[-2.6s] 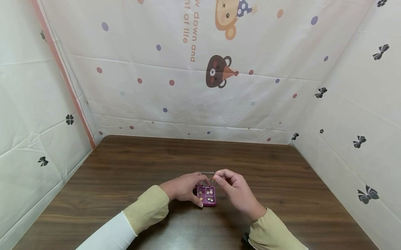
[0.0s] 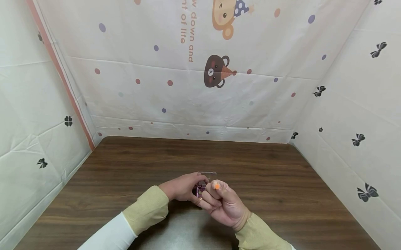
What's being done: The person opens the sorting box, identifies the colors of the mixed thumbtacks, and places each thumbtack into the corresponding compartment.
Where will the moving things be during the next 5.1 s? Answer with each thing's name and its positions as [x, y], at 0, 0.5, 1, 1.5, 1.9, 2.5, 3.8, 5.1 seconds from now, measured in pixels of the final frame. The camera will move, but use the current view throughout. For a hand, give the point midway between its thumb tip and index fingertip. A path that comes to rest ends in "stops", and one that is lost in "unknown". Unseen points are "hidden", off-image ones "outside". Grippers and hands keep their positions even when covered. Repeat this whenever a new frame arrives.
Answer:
orange thumbtack: [217, 186] [214, 182] [203, 186] hidden hidden hidden hidden hidden
right hand: [221, 193] [219, 190] [204, 188] [207, 197] [206, 200] [206, 201] [239, 204] [241, 205]

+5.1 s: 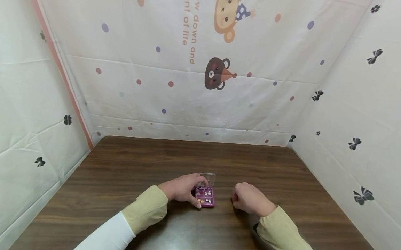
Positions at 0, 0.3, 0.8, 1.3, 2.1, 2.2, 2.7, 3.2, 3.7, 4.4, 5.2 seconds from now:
right hand: [239, 206] [239, 206] [239, 206] [238, 206] [238, 207] [238, 207] [240, 207] [239, 207] [227, 201] [221, 188] [226, 185]

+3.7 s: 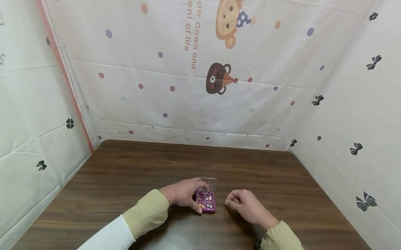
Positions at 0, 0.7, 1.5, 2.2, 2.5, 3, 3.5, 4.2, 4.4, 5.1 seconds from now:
green thumbtack: hidden [222, 188] [224, 184] [226, 185] [226, 185] [226, 187] [229, 187] [208, 188] [205, 189] hidden
right hand: [228, 206] [222, 193] [227, 189] [229, 191] [228, 191] [229, 193] [230, 192] [209, 191] [207, 193] [206, 198]

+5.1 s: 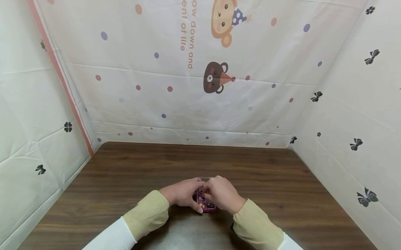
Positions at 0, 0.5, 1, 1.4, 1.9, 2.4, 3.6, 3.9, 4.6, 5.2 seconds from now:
right hand: [206, 198] [206, 199] [207, 200] [206, 199] [215, 185] [212, 183] [213, 197] [211, 205] [209, 208] [208, 207]

